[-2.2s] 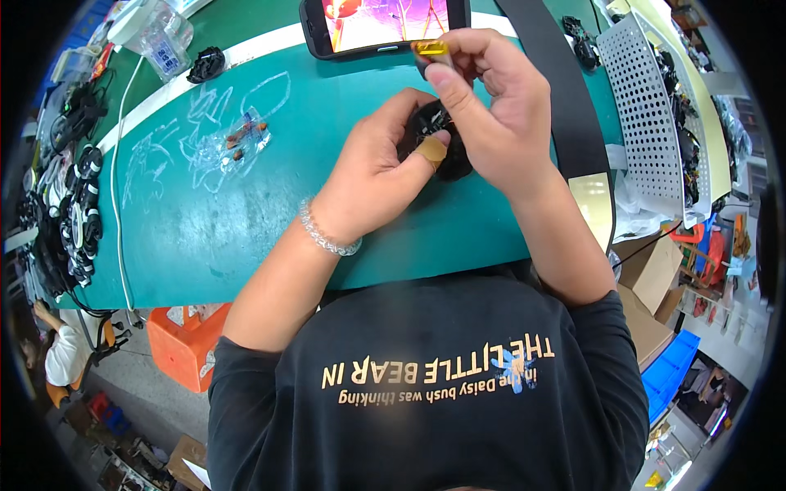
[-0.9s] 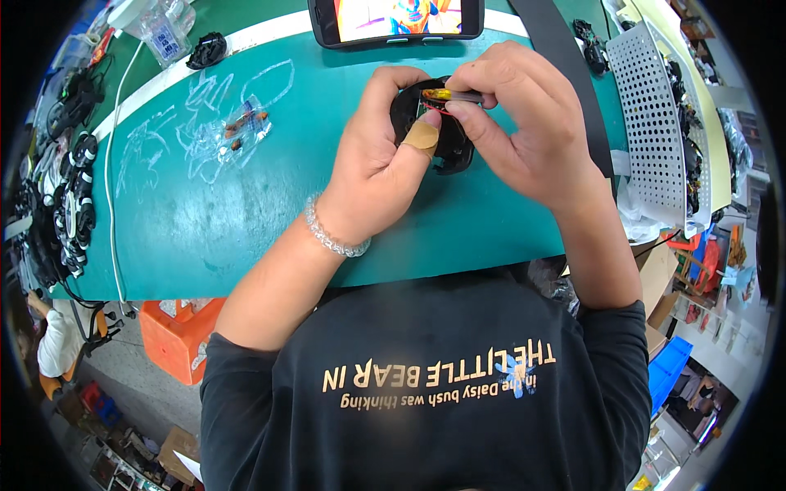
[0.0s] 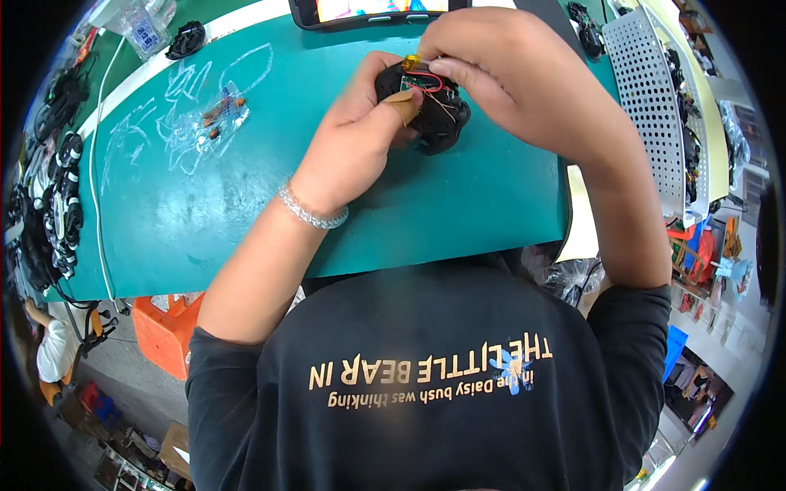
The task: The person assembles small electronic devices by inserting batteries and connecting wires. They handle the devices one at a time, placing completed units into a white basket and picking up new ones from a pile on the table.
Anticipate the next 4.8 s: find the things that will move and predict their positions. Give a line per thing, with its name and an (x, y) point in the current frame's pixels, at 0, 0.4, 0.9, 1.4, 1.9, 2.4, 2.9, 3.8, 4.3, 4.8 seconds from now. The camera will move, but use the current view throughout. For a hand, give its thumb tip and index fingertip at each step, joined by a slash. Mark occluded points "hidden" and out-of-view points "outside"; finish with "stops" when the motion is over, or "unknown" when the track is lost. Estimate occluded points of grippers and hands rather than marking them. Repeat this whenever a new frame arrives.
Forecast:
black computer mouse assembly with wired battery: (425, 104) (428, 107) (419, 108) (425, 107) (448, 129) (450, 133) (451, 137) (447, 126) stops
left hand: (416, 90)/(418, 71) (413, 88)/(417, 81) (403, 92)/(416, 80) (424, 107)/(414, 92) (444, 127)/(433, 111) (440, 135)/(434, 111) (449, 137)/(436, 115) (440, 127)/(429, 105) (443, 135)/(435, 113) (443, 135)/(434, 117)
right hand: (444, 66)/(446, 58) (442, 64)/(457, 65) (428, 78)/(440, 73) (446, 82)/(433, 97) (456, 108)/(446, 119) (442, 112)/(448, 120) (445, 118)/(445, 127) (451, 115)/(462, 103) (458, 123)/(459, 107) (458, 120)/(446, 117)

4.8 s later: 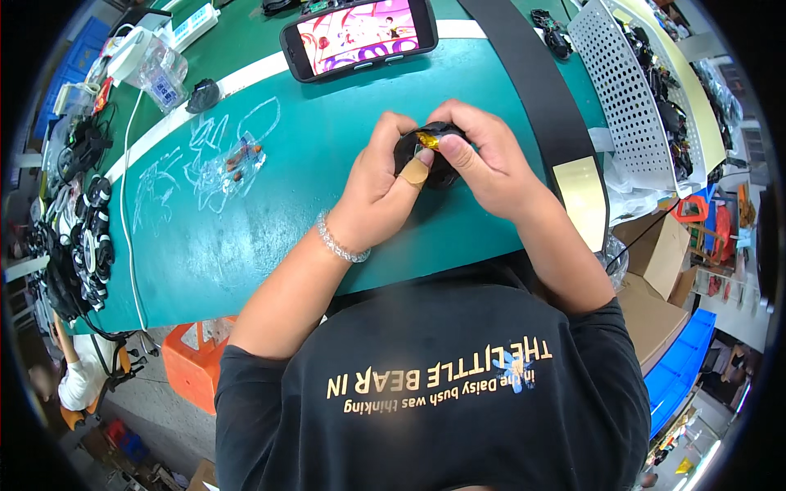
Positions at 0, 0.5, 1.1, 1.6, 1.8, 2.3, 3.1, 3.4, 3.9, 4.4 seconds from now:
black computer mouse assembly with wired battery: (430, 152) (422, 153) (694, 94) (663, 81) hidden hidden hidden hidden hidden hidden
black computer mouse assembly with wired battery: hidden outside outside outside outside outside (462, 93) (426, 150) (397, 128) (399, 118)
left hand: (430, 156)/(421, 142) (412, 161)/(398, 137) (427, 144)/(420, 139) (436, 162)/(431, 154) (446, 168)/(439, 159) (459, 160)/(452, 160) (407, 107)/(438, 117) (398, 104)/(444, 128) (366, 107)/(398, 111) (405, 137)/(378, 80)
right hand: (436, 141)/(430, 140) (424, 170)/(430, 151) (692, 83)/(692, 86) (666, 85)/(676, 75) (662, 22)/(674, 15) (401, 1)/outside (483, 132)/(475, 70) (451, 179)/(443, 148) (439, 160)/(444, 131) (434, 153)/(440, 123)

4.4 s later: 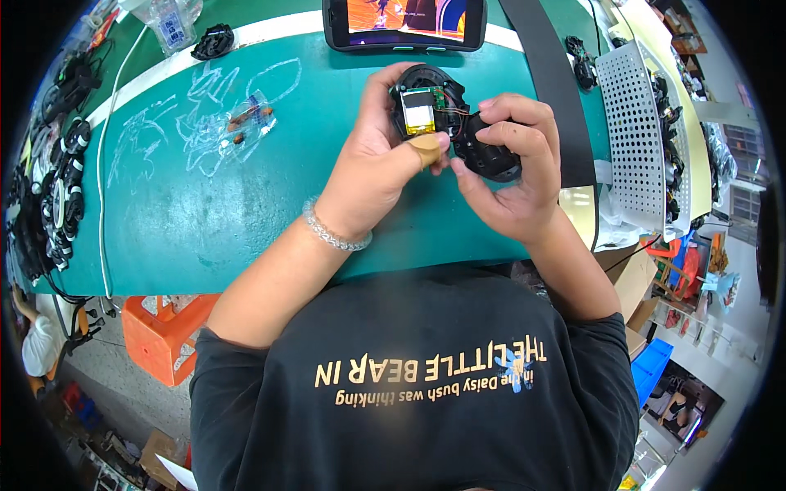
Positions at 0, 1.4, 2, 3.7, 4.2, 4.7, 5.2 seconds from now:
black computer mouse assembly with wired battery: (440, 115) (431, 121) (436, 128) (447, 167) stops
left hand: (444, 138)/(424, 70) (438, 148)/(434, 84) (411, 102)/(422, 95) (448, 167)/(432, 150) stops
right hand: (463, 158)/(486, 134) (473, 172)/(477, 155) (428, 228)/(428, 193) (473, 176)/(473, 186) (466, 180)/(474, 178) (459, 186)/(469, 178) (477, 186)/(476, 179)

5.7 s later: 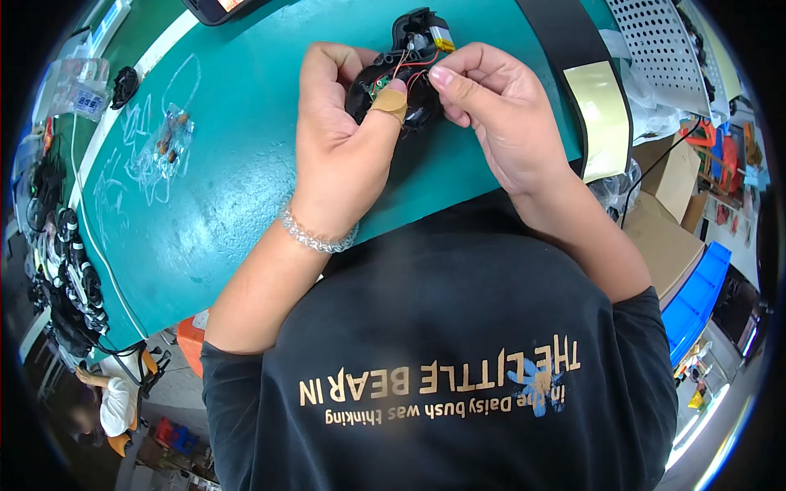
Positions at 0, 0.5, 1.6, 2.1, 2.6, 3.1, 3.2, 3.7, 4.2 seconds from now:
black computer mouse assembly with wired battery: (395, 86) (395, 86) (377, 81) (393, 75) (392, 80) (406, 83) (412, 84) (390, 70) (375, 69)
left hand: (398, 85)/(364, 76) (400, 84)/(362, 73) (382, 90)/(341, 80) (391, 87)/(359, 78) (396, 87)/(364, 79) (409, 91)/(373, 79) (413, 95)/(379, 82) (392, 83)/(355, 77) (388, 82)/(349, 81)
right hand: (436, 74)/(437, 78) (442, 63)/(440, 74) (403, 61)/(419, 70) (414, 70)/(431, 78) (424, 77)/(441, 87) (436, 76)/(443, 101) (439, 78)/(442, 103) (422, 64)/(422, 62) (400, 73)/(425, 63)

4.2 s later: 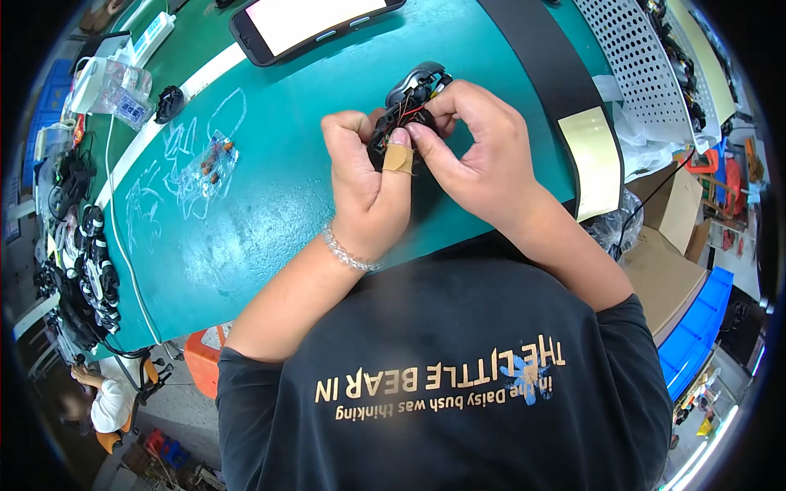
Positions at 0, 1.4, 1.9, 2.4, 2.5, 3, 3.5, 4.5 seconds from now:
black computer mouse assembly with wired battery: (400, 125) (415, 143) (406, 128) (403, 126) (402, 126) (403, 127) (401, 129) (409, 153)
left hand: (410, 136)/(379, 134) (420, 145)/(388, 134) (405, 135)/(377, 130) (404, 133)/(380, 131) (405, 131)/(381, 130) (405, 133)/(381, 132) (402, 131)/(370, 128) (415, 164)/(379, 160)
right hand: (420, 129)/(440, 121) (448, 119)/(428, 148) (427, 124)/(431, 139) (421, 131)/(442, 126) (420, 130)/(443, 127) (418, 133)/(439, 128) (428, 118)/(425, 132) (447, 137)/(398, 136)

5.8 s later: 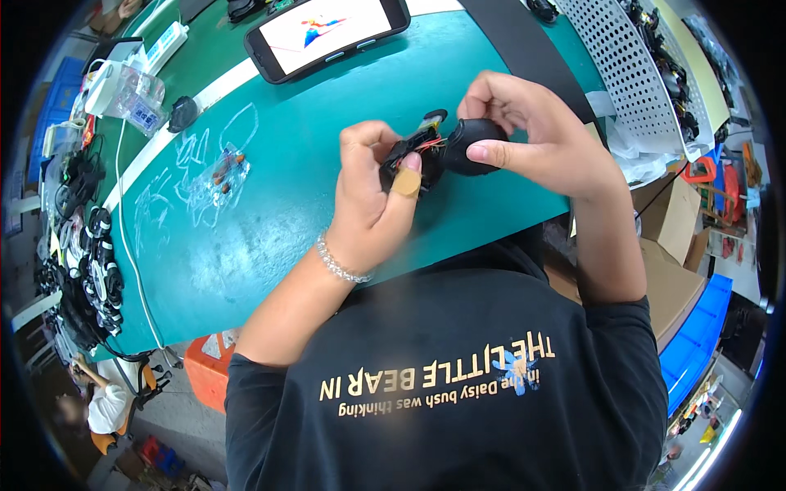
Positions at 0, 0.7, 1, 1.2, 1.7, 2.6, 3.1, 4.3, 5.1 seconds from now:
black computer mouse assembly with wired battery: (427, 153) (392, 146) (391, 146) (398, 153) (408, 151) (414, 155) (405, 157) (410, 162) (383, 129)
left hand: (413, 161)/(393, 138) (381, 131)/(373, 116) (386, 129)/(380, 122) (394, 138)/(388, 129) (414, 141)/(403, 119) (416, 159)/(416, 114) (402, 153)/(382, 102) (415, 150)/(375, 70) (377, 122)/(380, 124)
right hand: (471, 157)/(479, 130) (445, 124)/(441, 92) (449, 115)/(431, 99) (466, 113)/(438, 103) (456, 106)/(444, 89) (424, 95)/(402, 94) (426, 89)/(410, 81) (404, 95)/(399, 84) (403, 114)/(405, 100)

